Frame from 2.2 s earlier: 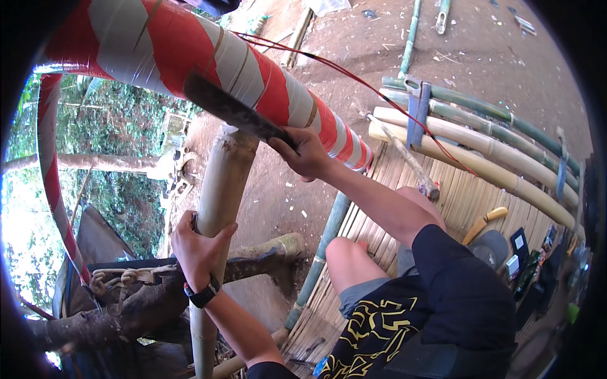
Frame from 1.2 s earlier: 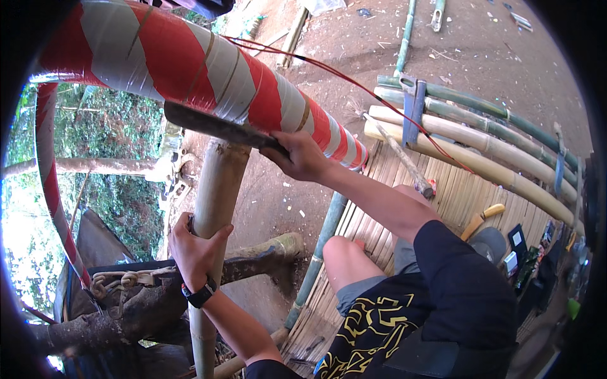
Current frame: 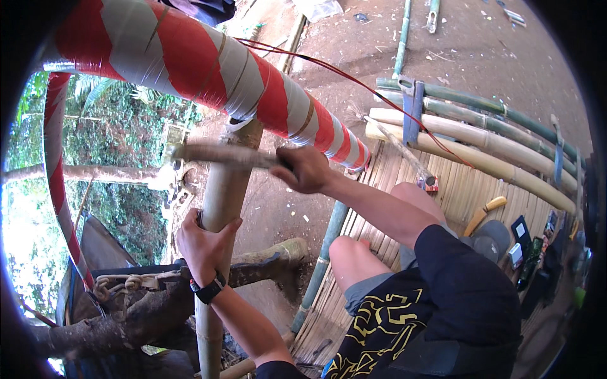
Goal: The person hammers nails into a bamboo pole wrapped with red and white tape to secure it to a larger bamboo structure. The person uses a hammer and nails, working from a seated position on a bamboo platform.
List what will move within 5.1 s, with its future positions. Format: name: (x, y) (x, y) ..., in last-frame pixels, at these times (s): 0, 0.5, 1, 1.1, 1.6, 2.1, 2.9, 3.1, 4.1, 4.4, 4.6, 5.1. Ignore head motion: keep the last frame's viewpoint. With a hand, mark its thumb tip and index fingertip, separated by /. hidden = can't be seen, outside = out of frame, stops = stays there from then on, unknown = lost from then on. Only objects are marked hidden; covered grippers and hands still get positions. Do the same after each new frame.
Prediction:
machete with wooden handle: (242, 157) (242, 152) (256, 156) (278, 168) (442, 221) (464, 209) (468, 191) (469, 193) hidden hidden hidden hidden
orange sheath tied with green cord: hidden hidden hidden hidden hidden hidden hidden hidden (369, 255) (358, 279) (349, 313) (348, 322)
left hand: (238, 221)/(209, 219) (236, 223)/(208, 219) (239, 222)/(212, 216) (236, 221)/(210, 214) (258, 127)/(232, 116) (246, 128)/(228, 122) (331, 272)/(336, 267) (318, 295)/(321, 292) (371, 282)/(358, 283) (361, 302)/(358, 298) (353, 328)/(347, 335) (362, 332)/(372, 330)
right hand: (270, 177)/(287, 166) (267, 172)/(282, 167) (277, 175)/(298, 166) (300, 184)/(319, 173) (451, 240)/(460, 230) (465, 222)/(472, 229) (466, 201)/(480, 192) (470, 208)/(483, 189) (496, 219)/(505, 202) (495, 216)/(503, 199) (499, 217)/(508, 201) (479, 181)/(486, 165)

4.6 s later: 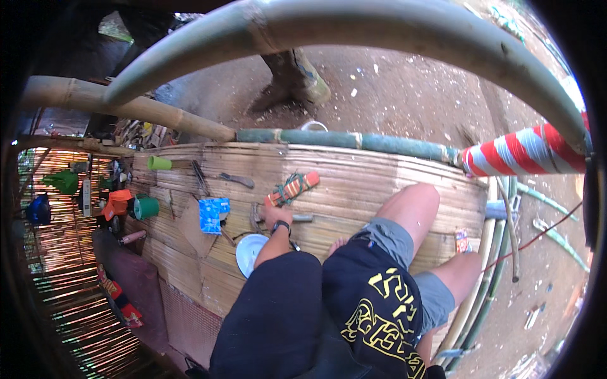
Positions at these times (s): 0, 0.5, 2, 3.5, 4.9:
claw hammer: (268, 218) (265, 222) (445, 221) (454, 212) (482, 278)
orange sheath tied with green cord: (292, 189) (279, 192) hidden hidden hidden
left hand: (283, 206)/(269, 202) (277, 215)/(281, 222) (565, 164)/(571, 165) (561, 144)/(568, 149) (558, 158)/(569, 170)
right hand: (435, 313)/(445, 316) (467, 291)/(473, 293) (446, 198)/(439, 205) (451, 192)/(444, 199) (470, 273)/(472, 253)

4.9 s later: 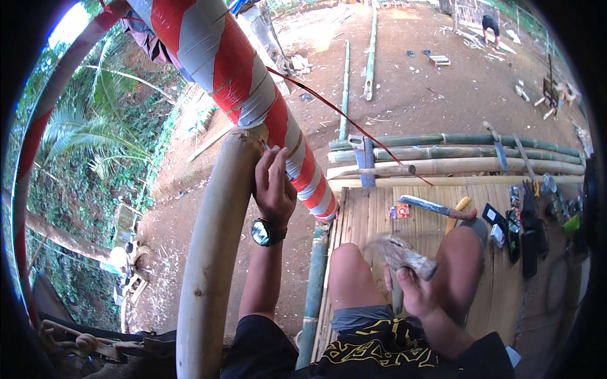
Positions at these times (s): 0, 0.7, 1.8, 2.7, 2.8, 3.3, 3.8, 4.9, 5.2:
claw hammer: (399, 268) (367, 219) (360, 197) (366, 200) (375, 210) (379, 213) (374, 203) (354, 192) (347, 196)
long metal nail: (267, 148) (274, 157) (284, 158) (283, 154) (287, 151) (286, 150) (316, 180) (285, 154) (285, 154)
left hand: (280, 168)/(284, 150) (276, 170)/(281, 144) (299, 158)/(287, 137) (294, 155)/(287, 136) (295, 154)/(291, 132) (288, 151)/(289, 131) (314, 174)/(317, 152) (294, 157)/(292, 136) (290, 159)/(294, 137)
right hand: (400, 267)/(386, 261) (341, 220)/(345, 208) (332, 202)/(336, 186) (337, 210)/(343, 194) (350, 216)/(352, 203) (342, 216)/(349, 202) (356, 212)/(362, 214) (331, 203)/(335, 187) (325, 203)/(332, 194)

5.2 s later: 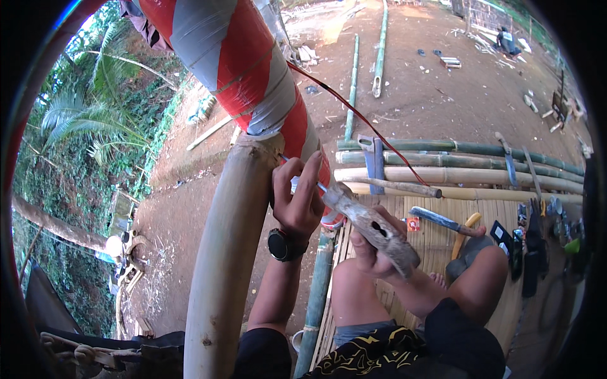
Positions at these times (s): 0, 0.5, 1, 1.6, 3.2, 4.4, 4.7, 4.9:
claw hammer: (375, 231) (372, 229) (399, 254) (395, 241) (409, 188) (388, 221) (387, 229) (388, 228)
long metal nail: (303, 173) (301, 173) (305, 172) (308, 169) hidden (292, 171) stops
left hand: (308, 179)/(316, 154) (307, 175)/(313, 152) (313, 173)/(314, 151) (311, 170)/(317, 146) (315, 279)/(317, 271) (317, 198)/(336, 168) (315, 195)/(331, 168) (315, 190)/(326, 164)
right hand: (349, 239)/(357, 227) (353, 244)/(364, 230) (353, 242)/(363, 229) (361, 247)/(372, 233) (409, 182)/(400, 203) (375, 224)/(374, 224) (370, 231)/(371, 235) (372, 233)/(373, 239)

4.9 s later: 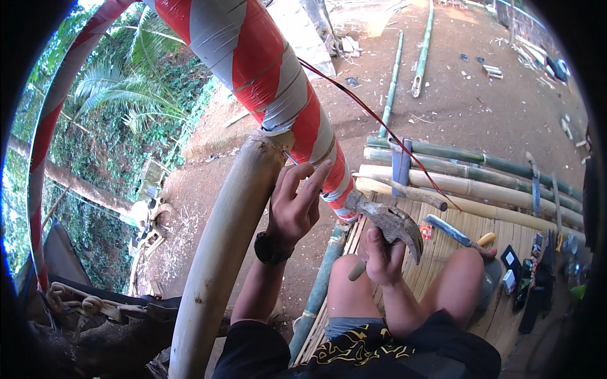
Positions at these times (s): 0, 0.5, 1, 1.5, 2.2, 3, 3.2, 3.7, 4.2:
claw hammer: (382, 230) (381, 233) (381, 235) (386, 234) (397, 232) (384, 234) (384, 236) (385, 233) (382, 231)
long metal nail: (295, 162) (291, 163) (277, 173) (285, 171) (275, 138) (292, 172) (292, 173) (300, 185) (299, 174)
left hand: (318, 184)/(328, 162) (309, 183)/(315, 166) (277, 197)/(286, 179) (289, 166)/(281, 155) (274, 151)/(268, 139) (297, 188)/(299, 171) (298, 191)/(300, 170) (299, 196)/(307, 170) (299, 183)/(303, 155)
right hand: (366, 232)/(367, 237) (364, 235)/(364, 230) (362, 237)/(362, 238) (367, 235)/(364, 231) (379, 226)/(376, 228) (365, 233)/(364, 232) (363, 235)/(362, 234) (366, 232)/(363, 233) (361, 231)/(359, 227)

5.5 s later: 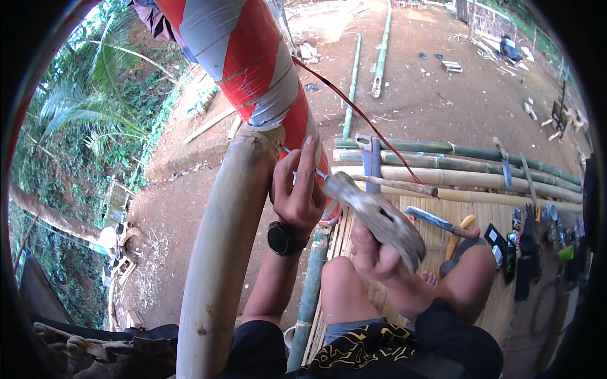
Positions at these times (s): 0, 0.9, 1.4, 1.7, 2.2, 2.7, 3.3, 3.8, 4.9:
claw hammer: (377, 221) (393, 212) (376, 209) (381, 214) (377, 218) (368, 213) (388, 230) (376, 223) (369, 228)
left hand: (310, 167)/(311, 138) (307, 160)/(322, 133) (304, 166)/(314, 145) (319, 164)/(312, 142) (302, 167)/(312, 143) (298, 171)/(307, 144) (300, 168)/(309, 144) (306, 166)/(311, 147) (310, 169)/(306, 159)
right hand: (348, 232)/(353, 216) (367, 218)/(372, 202) (355, 217)/(362, 196) (359, 220)/(365, 201) (352, 229)/(360, 209) (350, 218)/(358, 210) (357, 236)/(366, 225) (357, 233)/(369, 228) (343, 233)/(353, 224)

